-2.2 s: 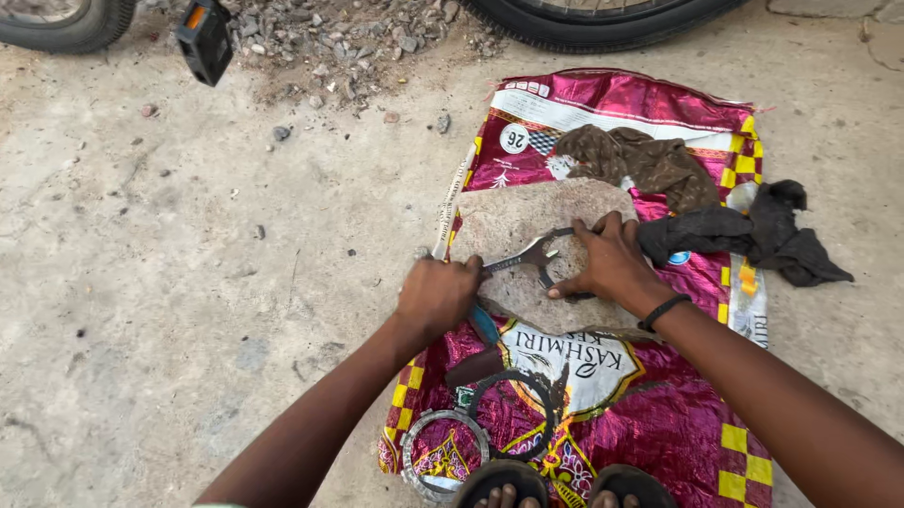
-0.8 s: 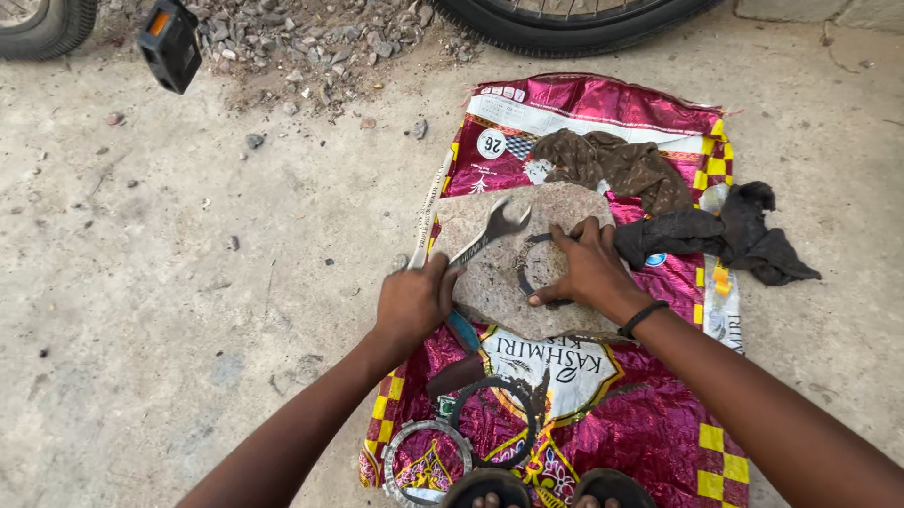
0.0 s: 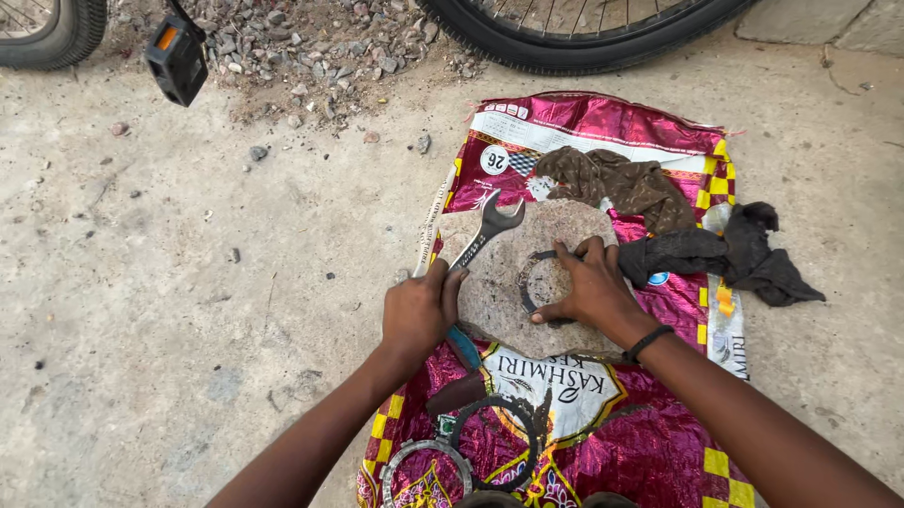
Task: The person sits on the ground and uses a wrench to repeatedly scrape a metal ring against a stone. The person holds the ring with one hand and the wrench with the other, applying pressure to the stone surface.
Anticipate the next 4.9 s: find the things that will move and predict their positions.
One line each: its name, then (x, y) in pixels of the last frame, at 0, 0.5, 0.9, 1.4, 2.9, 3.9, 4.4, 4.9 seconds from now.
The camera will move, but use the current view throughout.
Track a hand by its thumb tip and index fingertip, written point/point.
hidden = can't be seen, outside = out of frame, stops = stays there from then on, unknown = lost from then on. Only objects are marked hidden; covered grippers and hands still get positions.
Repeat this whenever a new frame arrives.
silver open-end wrench: (463, 257) (470, 287) (467, 274) (459, 291) (470, 280) (476, 334) (469, 289) (462, 292)
left hand: (456, 276)/(441, 288) (476, 301)/(454, 301) (465, 291)/(447, 298) (466, 304)/(440, 315) (465, 299)/(449, 304) (483, 345)/(484, 348) (469, 295)/(458, 303) (457, 303)/(447, 303)

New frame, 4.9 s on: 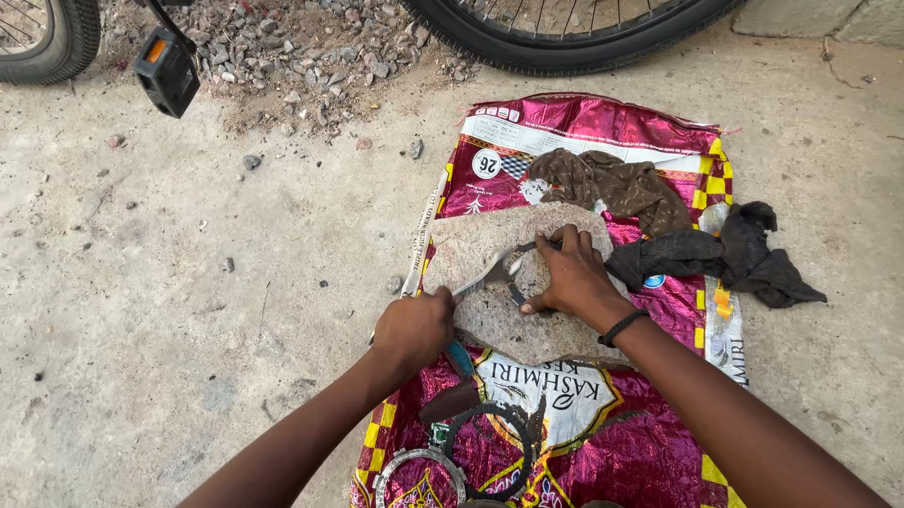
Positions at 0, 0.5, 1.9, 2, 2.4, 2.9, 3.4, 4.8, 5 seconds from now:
silver open-end wrench: (455, 296) (457, 280) (452, 294) (458, 280) (453, 290) (456, 296) (447, 273) (448, 281) (454, 282)
left hand: (449, 307)/(440, 307) (456, 285)/(441, 290) (452, 298)/(443, 294) (459, 295)/(441, 295) (461, 296)/(440, 293) (458, 300)/(441, 300) (450, 276)/(433, 280) (459, 288)/(435, 294) (458, 288)/(440, 295)
right hand: (525, 319)/(542, 237) (526, 318)/(540, 238) (527, 319)/(546, 238) (527, 317)/(544, 238) (524, 317)/(544, 237) (530, 319)/(548, 240) (538, 317)/(523, 254) (538, 315)/(514, 245) (537, 316)/(517, 247)

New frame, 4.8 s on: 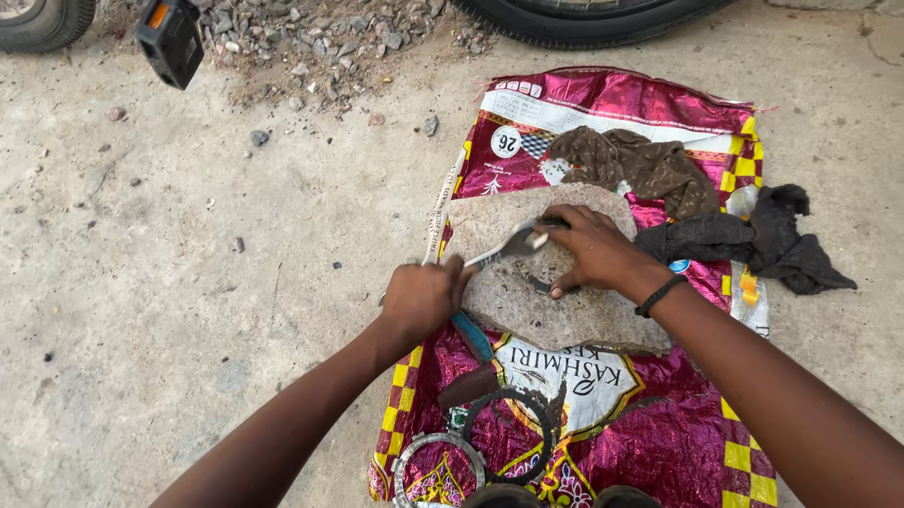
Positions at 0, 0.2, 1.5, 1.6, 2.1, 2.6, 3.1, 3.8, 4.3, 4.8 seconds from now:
silver open-end wrench: (466, 264) (472, 265) (466, 291) (467, 270) (476, 302) (489, 261) (491, 313) (491, 314) (479, 296) (473, 299)
left hand: (478, 272)/(453, 277) (478, 271)/(458, 278) (483, 293)/(458, 299) (476, 282)/(448, 292) (492, 299)/(467, 306) (487, 290)/(474, 308) (486, 336)/(498, 332) (480, 332)/(476, 336) (466, 324)/(459, 334) (466, 322)/(459, 336)
right hand: (558, 300)/(534, 227) (556, 300)/(536, 230) (556, 301)/(541, 223) (555, 303)/(541, 226) (556, 305)/(545, 226) (557, 302)/(551, 227) (551, 301)/(562, 225) stops

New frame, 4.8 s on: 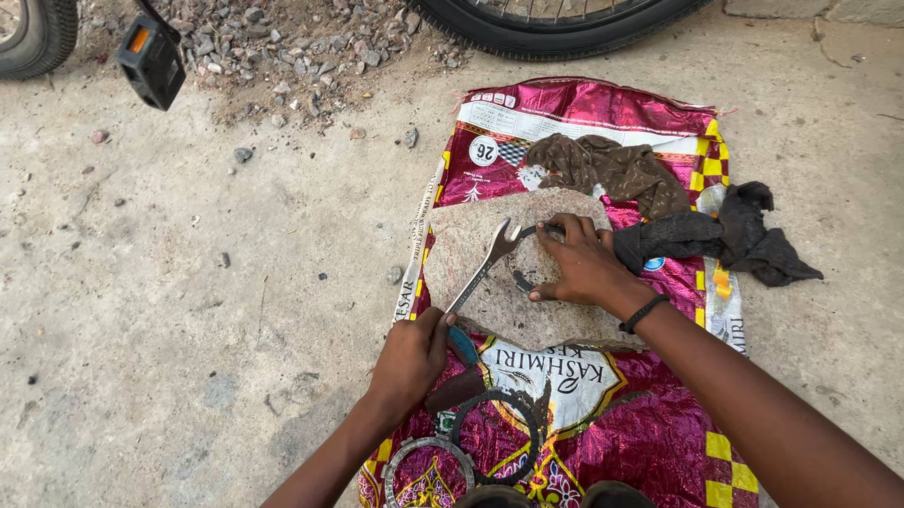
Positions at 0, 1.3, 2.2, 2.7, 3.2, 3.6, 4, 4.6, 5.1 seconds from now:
silver open-end wrench: (456, 303) (463, 320) (456, 315) (457, 305) (455, 300) (444, 282) (463, 287) (464, 284) (458, 281)
left hand: (450, 325)/(444, 340) (458, 328)/(453, 333) (448, 328)/(438, 330) (446, 318)/(433, 326) (443, 309)/(431, 319) (433, 300)/(423, 324) (452, 302)/(443, 332) (451, 299)/(444, 326) (442, 303)/(436, 329)

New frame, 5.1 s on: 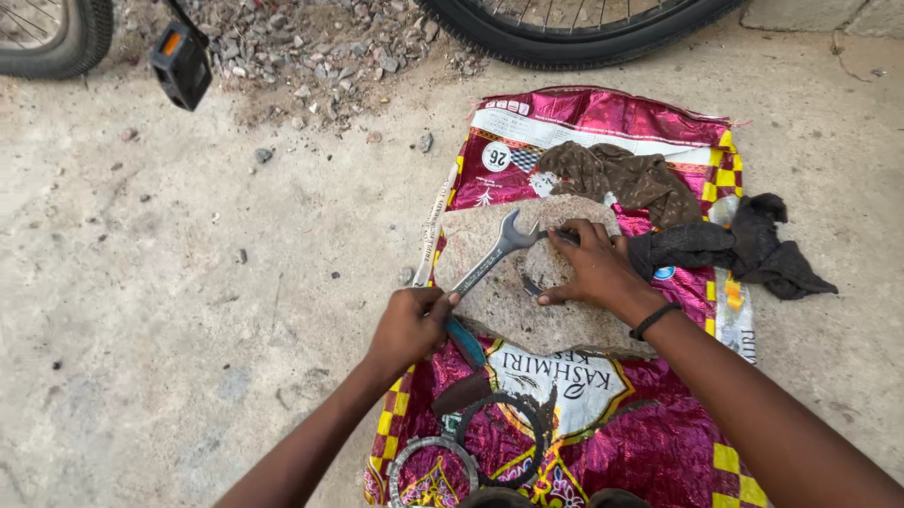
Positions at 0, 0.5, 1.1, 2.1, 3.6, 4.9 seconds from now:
silver open-end wrench: (469, 281) (461, 307) (462, 302) (460, 288) (468, 300) (482, 301)
left hand: (453, 303)/(446, 328) (456, 315)/(442, 324) (460, 315)/(445, 319) (452, 310)/(447, 312) (452, 322)/(446, 317) (461, 334)/(459, 320)

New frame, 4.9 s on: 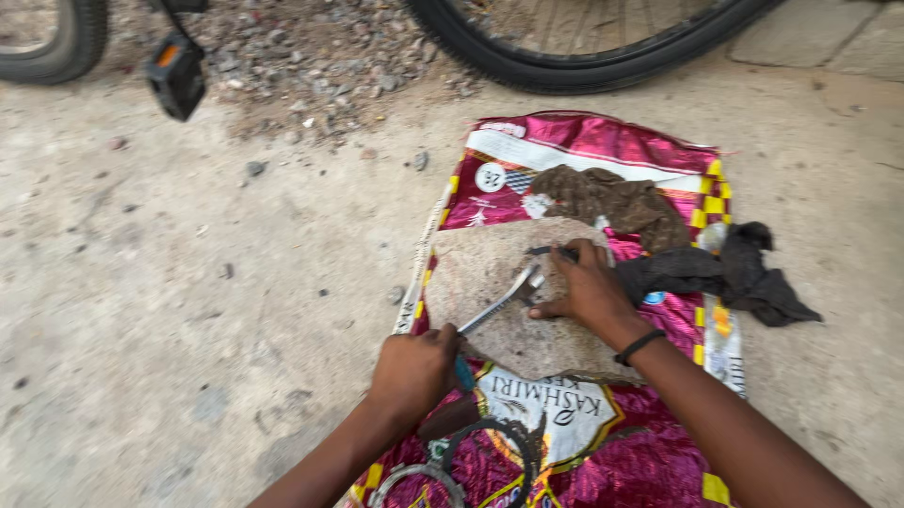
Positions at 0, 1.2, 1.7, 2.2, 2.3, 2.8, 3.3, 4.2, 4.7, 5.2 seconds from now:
silver open-end wrench: (470, 325) (460, 290) (448, 299) (460, 309) (460, 285) (462, 293) (454, 286) (470, 331) (479, 286) (480, 334)
left hand: (448, 358)/(446, 344) (447, 319)/(437, 319) (438, 322)/(428, 321) (431, 333)/(434, 326) (443, 310)/(432, 312) (454, 314)/(441, 316) (440, 322)/(440, 307) (468, 334)/(461, 340) (464, 308)/(469, 335) (481, 329)/(473, 348)

